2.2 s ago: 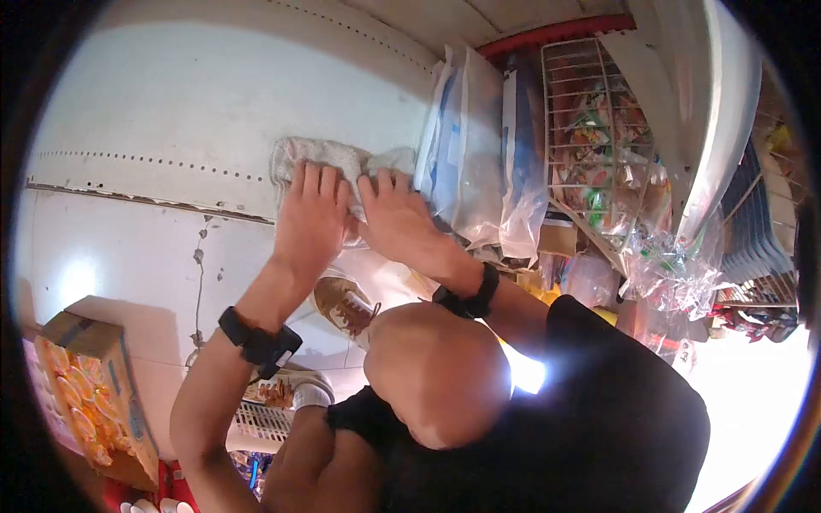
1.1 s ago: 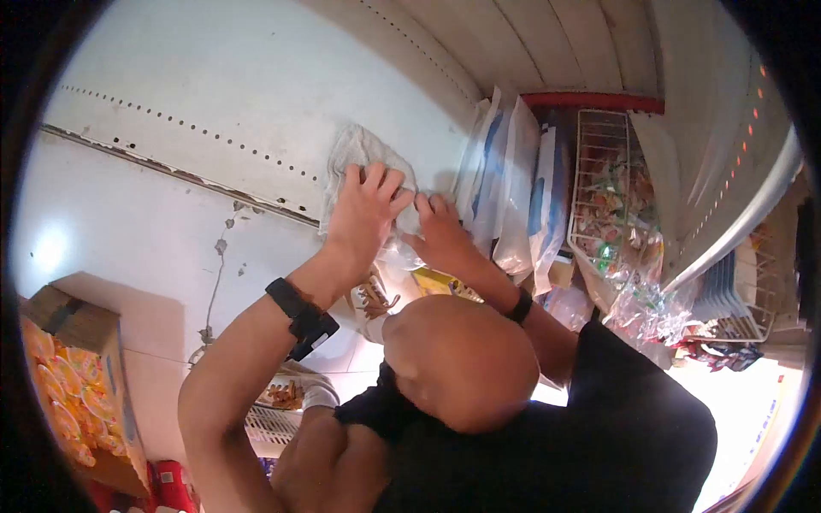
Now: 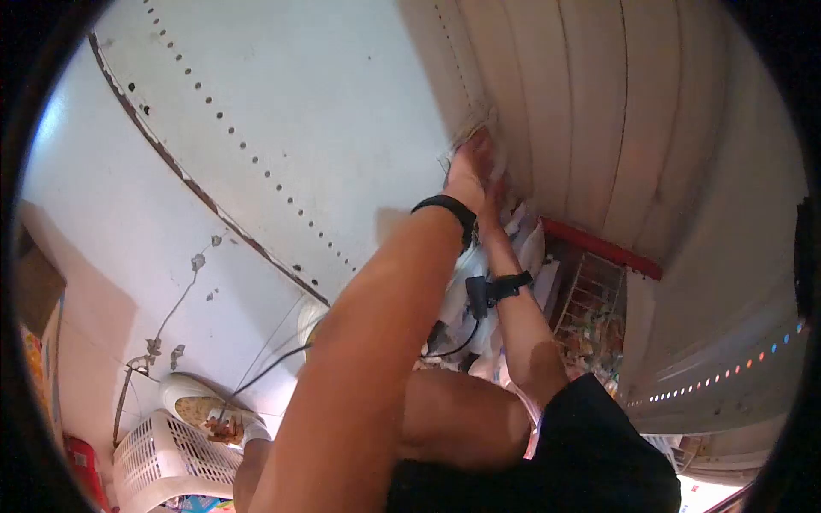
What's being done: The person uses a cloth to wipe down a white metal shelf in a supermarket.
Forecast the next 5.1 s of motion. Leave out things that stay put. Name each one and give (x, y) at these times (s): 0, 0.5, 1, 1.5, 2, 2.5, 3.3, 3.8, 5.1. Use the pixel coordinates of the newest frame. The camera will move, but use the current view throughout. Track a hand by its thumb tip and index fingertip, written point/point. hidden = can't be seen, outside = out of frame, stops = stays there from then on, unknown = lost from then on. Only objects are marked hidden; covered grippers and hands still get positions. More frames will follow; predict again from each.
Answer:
grey cleaning cloth: (484, 164) (457, 184) (385, 253) (415, 205) (481, 145) (426, 178) (380, 177) (460, 87) (328, 55)
left hand: (480, 157)/(497, 133) (445, 203)/(463, 185) (363, 299)/(395, 264) (397, 249)/(421, 215) (444, 133)/(465, 117) (404, 194)/(429, 170) (369, 213)/(395, 169) (440, 94)/(456, 73) (293, 82)/(321, 50)
right hand: (486, 163)/(491, 152) (450, 202)/(477, 193) (367, 312)/(413, 269) (394, 247)/(440, 221) unknown

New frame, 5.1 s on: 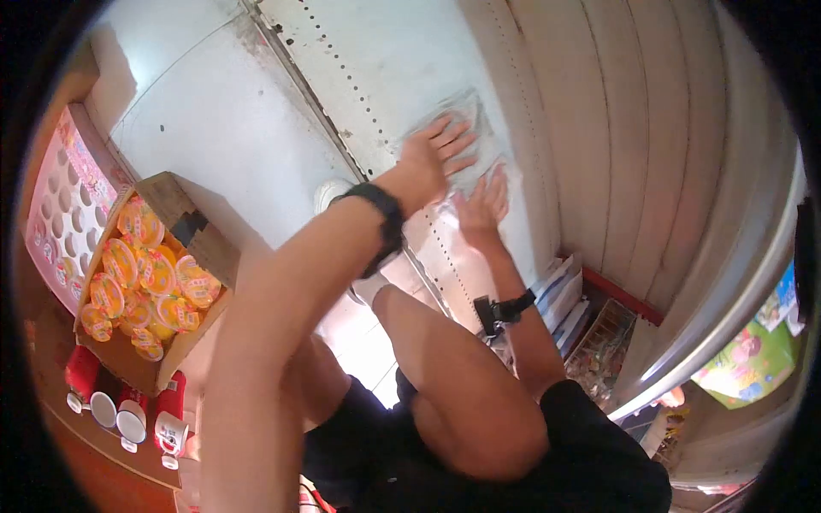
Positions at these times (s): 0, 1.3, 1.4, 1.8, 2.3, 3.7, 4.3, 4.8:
grey cleaning cloth: (464, 156) (387, 126) (385, 122) (440, 56) (489, 22) (342, 65) (375, 64) (481, 23)
left hand: (448, 178)/(462, 154) (356, 159)/(375, 123) (358, 155)/(376, 123) (433, 70)/(447, 47) (476, 31)/(486, 14) (358, 104)/(368, 72) (375, 82)/(393, 50) (493, 38)/(497, 24)
right hand: (451, 192)/(481, 168) (368, 184)/(407, 145) (367, 172)/(409, 135) (435, 89)/(471, 65) (483, 38)/(520, 35) (268, 31)/outside (384, 108)/(402, 53) (478, 44)/(498, 25)

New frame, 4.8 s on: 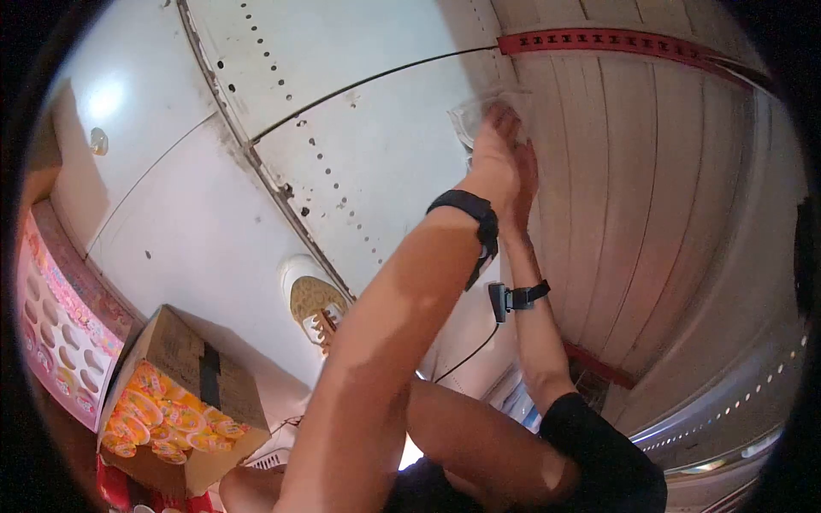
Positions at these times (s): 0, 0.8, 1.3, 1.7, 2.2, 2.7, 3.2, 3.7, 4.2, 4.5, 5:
grey cleaning cloth: (498, 135) (356, 176) (350, 172) (343, 180) (346, 169) (365, 154) (391, 124) (438, 81) (463, 71) (315, 54) (261, 29)
left hand: (509, 156)/(513, 135) (356, 222)/(377, 165) (356, 230)/(371, 170) (354, 222)/(371, 167) (353, 225)/(373, 164) (347, 197)/(376, 141) (367, 150)/(400, 105) (449, 105)/(459, 66) (466, 75)/(477, 48) (314, 74)/(345, 22) (242, 54)/outside
right hand: (493, 163)/(515, 137) (357, 241)/(393, 171) (353, 235)/(387, 165) (346, 233)/(385, 166) (347, 236)/(386, 170) (365, 205)/(397, 131) (386, 167)/(420, 94) (440, 108)/(472, 59) (464, 83)/(494, 59) (319, 90)/(354, 19) (260, 76)/outside

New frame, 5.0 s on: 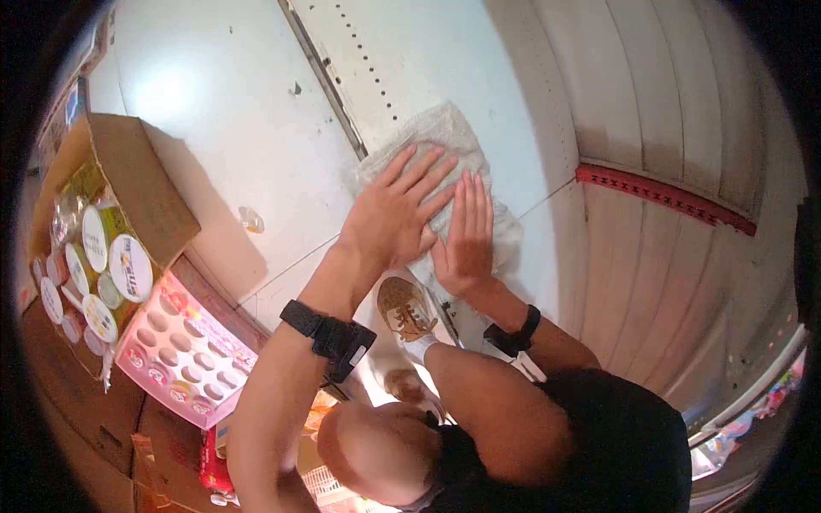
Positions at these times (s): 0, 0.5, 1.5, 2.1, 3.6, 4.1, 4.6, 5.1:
grey cleaning cloth: (439, 199) (429, 150) (545, 103) (409, 92) (472, 44) (378, 23) (367, 15) (370, 19)
left hand: (431, 222)/(454, 173) (420, 172)/(446, 121) (552, 117)/(557, 89) (386, 113)/(417, 67) (479, 43)/(490, 26) (371, 23)/outside (367, 24)/outside (374, 28)/(395, 1)
right hand: (435, 229)/(466, 176) (423, 180)/(452, 124) (550, 113)/(566, 89) (401, 126)/(440, 75) (478, 65)/(503, 31) (371, 42)/(410, 1) (360, 37)/(404, 1) (363, 39)/(402, 3)

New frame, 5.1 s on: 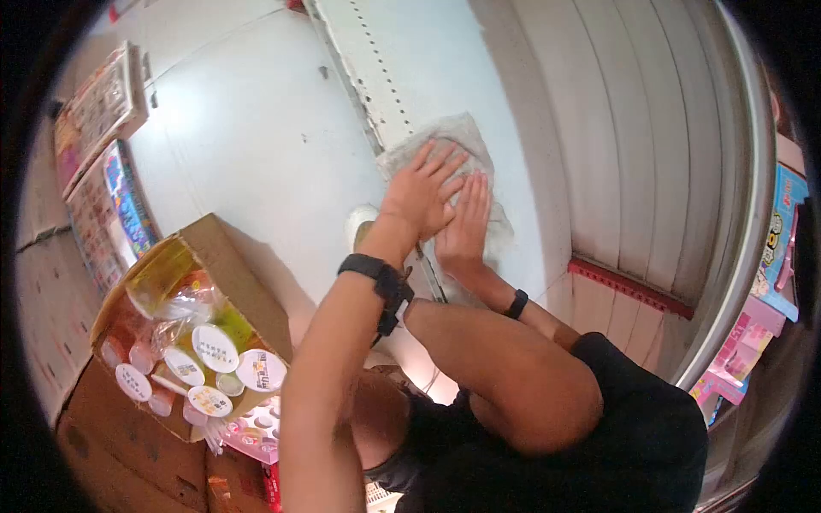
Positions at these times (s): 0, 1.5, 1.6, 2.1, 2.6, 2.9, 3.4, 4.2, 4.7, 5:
grey cleaning cloth: (446, 186) (487, 190) (483, 196) (483, 191) (521, 160) (526, 159) (465, 180) (459, 183) (451, 197) (447, 205)
left hand: (452, 199)/(464, 167) (493, 206)/(502, 188) (488, 212)/(500, 193) (489, 208)/(500, 187) (528, 165)/(535, 147) (533, 159)/(541, 144) (470, 188)/(489, 163) (450, 191)/(472, 166) (441, 199)/(452, 177) (446, 193)/(453, 170)
right hand: (442, 206)/(471, 174) (474, 218)/(509, 195) (476, 229)/(508, 200) (473, 229)/(502, 194) (516, 189)/(540, 154) (523, 177)/(546, 151) (461, 209)/(493, 172) (572, 189)/(557, 164) (448, 156)/(442, 142) (469, 105)/(458, 103)

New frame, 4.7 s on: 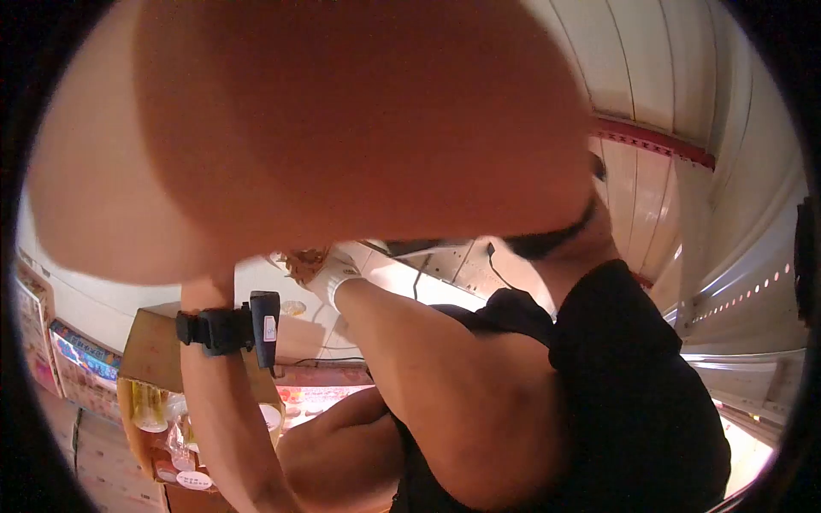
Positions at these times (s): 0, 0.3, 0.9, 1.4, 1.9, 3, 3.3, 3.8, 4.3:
grey cleaning cloth: (300, 143) (302, 155) (260, 125) (174, 77) (182, 75) outside (153, 45) (151, 10) outside
left hand: (293, 150)/(295, 111) (289, 144)/(287, 106) (269, 146)/(268, 87) (191, 79)/(189, 32) (194, 98)/(194, 36) outside (155, 75)/(162, 17) (163, 22)/outside outside
right hand: (154, 184)/(135, 175) (210, 38)/(205, 45) (278, 111)/(264, 59) (186, 68)/(174, 17) (196, 109)/(198, 41) outside (155, 78)/(173, 10) (169, 25)/outside unknown

